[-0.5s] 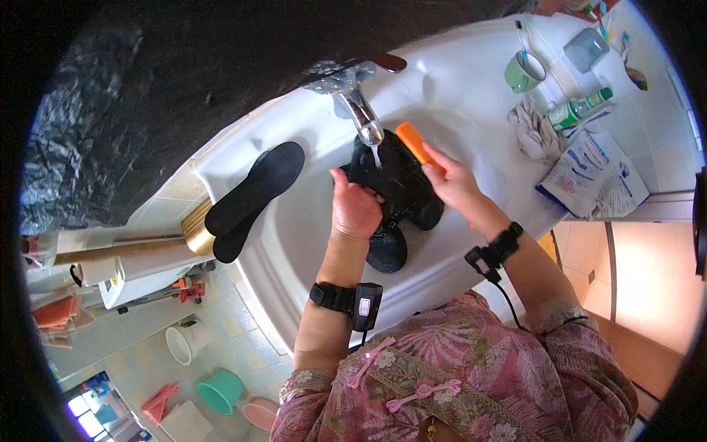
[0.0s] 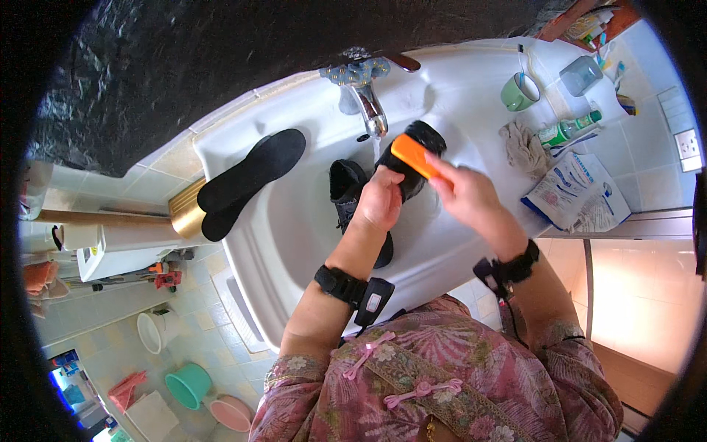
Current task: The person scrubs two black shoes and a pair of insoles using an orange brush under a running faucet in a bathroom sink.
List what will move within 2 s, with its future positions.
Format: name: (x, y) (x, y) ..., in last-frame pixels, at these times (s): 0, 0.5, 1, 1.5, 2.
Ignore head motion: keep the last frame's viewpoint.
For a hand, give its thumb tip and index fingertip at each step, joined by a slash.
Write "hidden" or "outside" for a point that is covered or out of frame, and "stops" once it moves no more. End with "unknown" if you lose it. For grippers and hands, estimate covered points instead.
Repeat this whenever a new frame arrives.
orange scrub brush: (415, 156) (458, 125) (386, 197) (389, 166) (395, 147)
black shoe: (410, 161) (425, 168) (388, 210) stops
left hand: (401, 171)/(406, 159) (403, 151)/(415, 156) (379, 237)/(382, 221) (378, 232)/(371, 220) (372, 235)/(369, 222)
right hand: (435, 180)/(430, 154) (472, 151)/(471, 124) (411, 213)/(401, 195) (405, 181)/(398, 166) (408, 161)/(401, 145)

